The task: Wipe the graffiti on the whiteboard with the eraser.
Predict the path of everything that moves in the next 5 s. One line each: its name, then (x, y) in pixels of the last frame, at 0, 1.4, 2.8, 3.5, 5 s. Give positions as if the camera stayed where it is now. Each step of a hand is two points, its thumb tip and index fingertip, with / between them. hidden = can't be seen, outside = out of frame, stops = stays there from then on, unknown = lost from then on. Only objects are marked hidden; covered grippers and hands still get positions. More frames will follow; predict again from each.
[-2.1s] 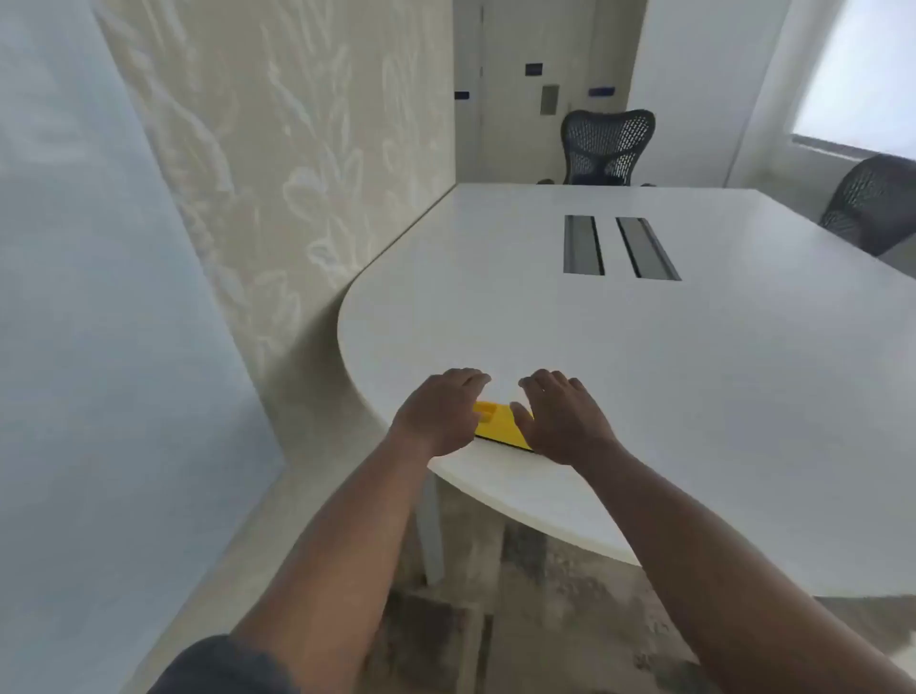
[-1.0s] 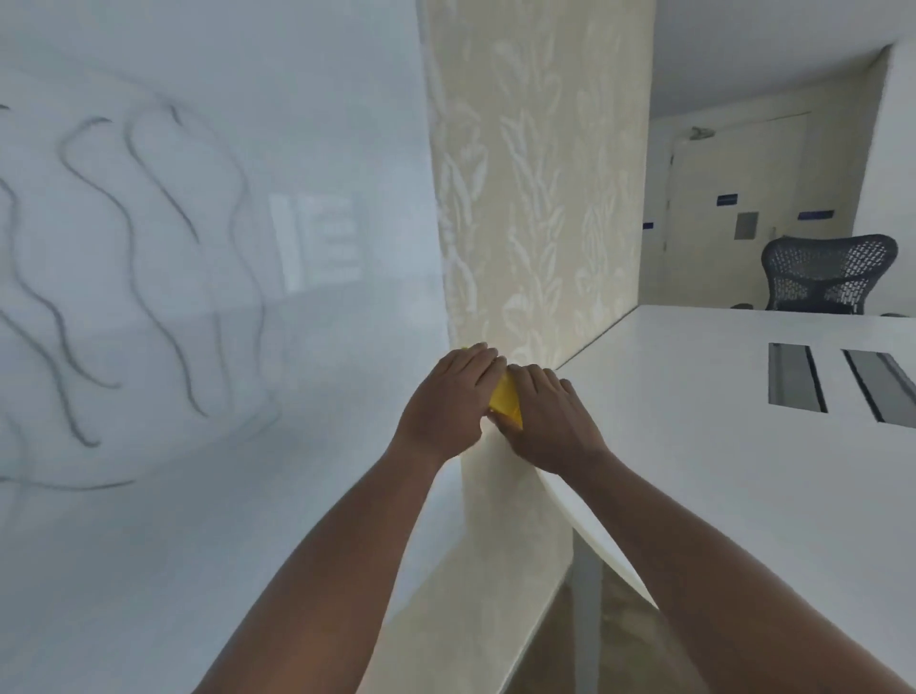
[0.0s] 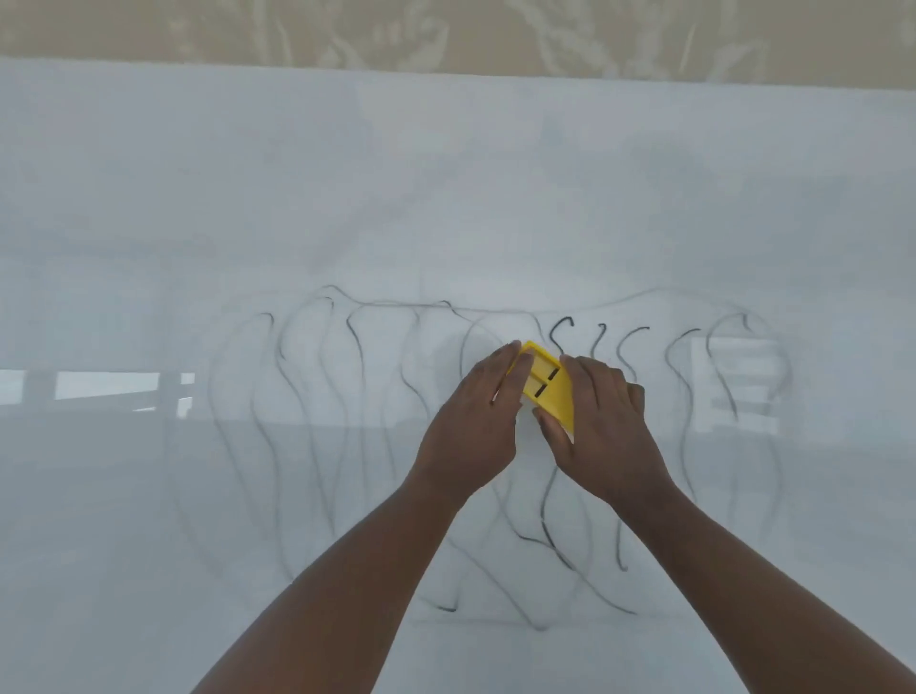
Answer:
yellow whiteboard eraser: (554, 389) (155, 418) (253, 469) (469, 304) (533, 372)
left hand: (504, 411)/(523, 361) (112, 400)/(99, 351) (186, 400)/(182, 352) (225, 373)/(211, 321) (278, 380)/(268, 330)
right hand: (545, 405)/(574, 365) (139, 423)/(156, 378) (241, 483)/(250, 435) (457, 304)/(502, 286) (522, 372)/(565, 353)

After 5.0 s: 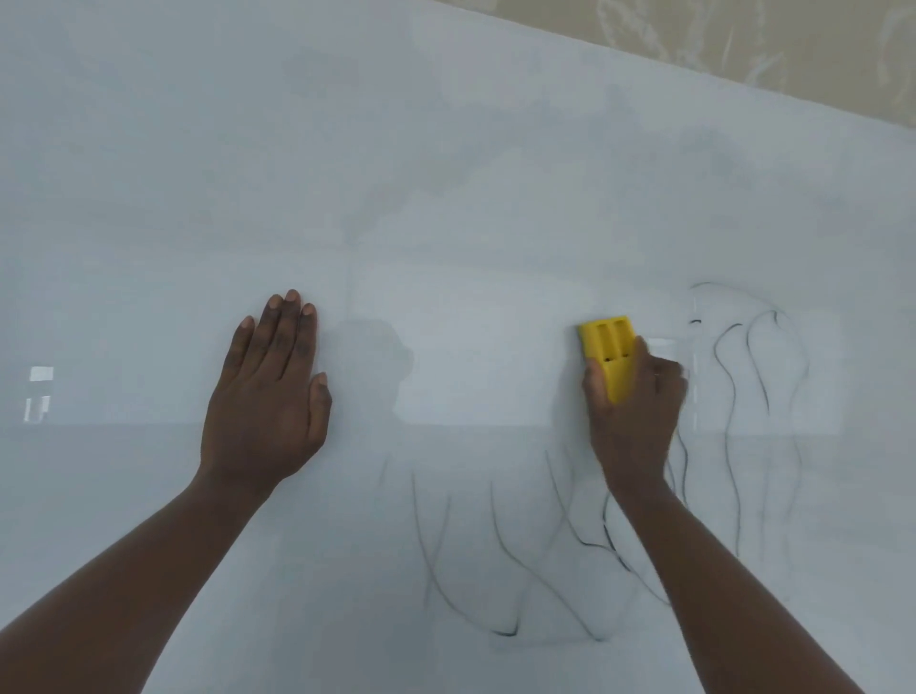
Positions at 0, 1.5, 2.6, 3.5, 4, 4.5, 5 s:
yellow whiteboard eraser: (614, 365) (399, 402) (590, 526) (650, 431) (753, 333) (679, 320) (773, 289)
left hand: (312, 372)/(297, 306) (306, 383)/(295, 317) (317, 454)/(294, 385) (507, 372)/(492, 307) (532, 358)/(511, 297) stops
right hand: (598, 364)/(641, 345) (377, 397)/(426, 365) (572, 511)/(621, 507) (635, 428)/(674, 407) (739, 327)/(777, 316) (668, 323)/(695, 290) (786, 320)/(770, 270)

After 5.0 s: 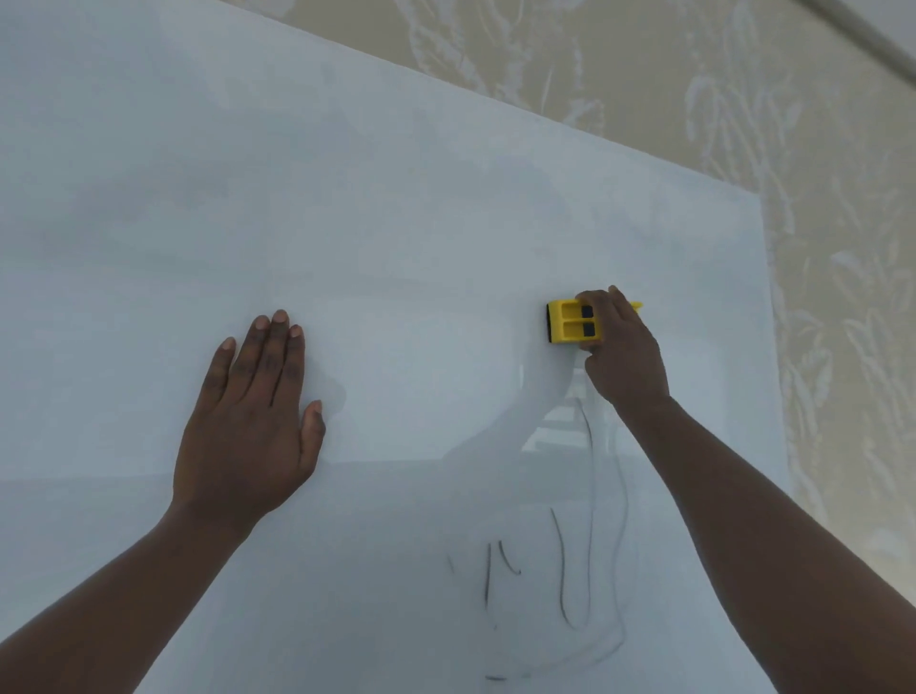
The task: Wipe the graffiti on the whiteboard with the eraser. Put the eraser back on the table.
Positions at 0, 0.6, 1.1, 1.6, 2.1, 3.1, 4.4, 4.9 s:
yellow whiteboard eraser: (587, 321) (625, 567) (471, 663) (508, 573) (587, 499) (504, 553) (230, 546) (341, 637)
left hand: (307, 398)/(283, 329) (287, 443)/(271, 369) (274, 468)/(260, 389) (276, 469)/(262, 390) (279, 466)/(260, 389) (273, 473)/(259, 400) (135, 596)/(138, 499) (252, 679)/(262, 574)
right hand: (601, 351)/(582, 301) (614, 596)/(628, 543) (438, 663)/(492, 621) (486, 567)/(535, 539) (571, 515)/(599, 475) (489, 589)/(509, 523) (289, 577)/(322, 495) (396, 680)/(428, 588)

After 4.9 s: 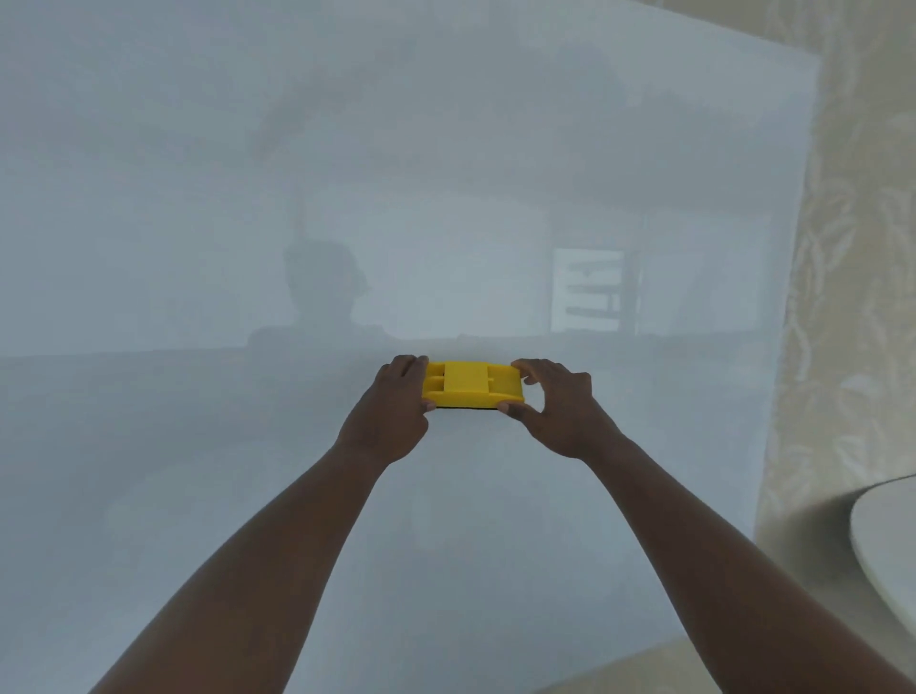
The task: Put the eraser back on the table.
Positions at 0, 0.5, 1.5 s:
yellow whiteboard eraser: (468, 385) (799, 498) outside
left hand: (426, 400)/(419, 356) (730, 500)/(734, 452) outside
right hand: (501, 402)/(514, 365) (845, 538)/(864, 494) outside

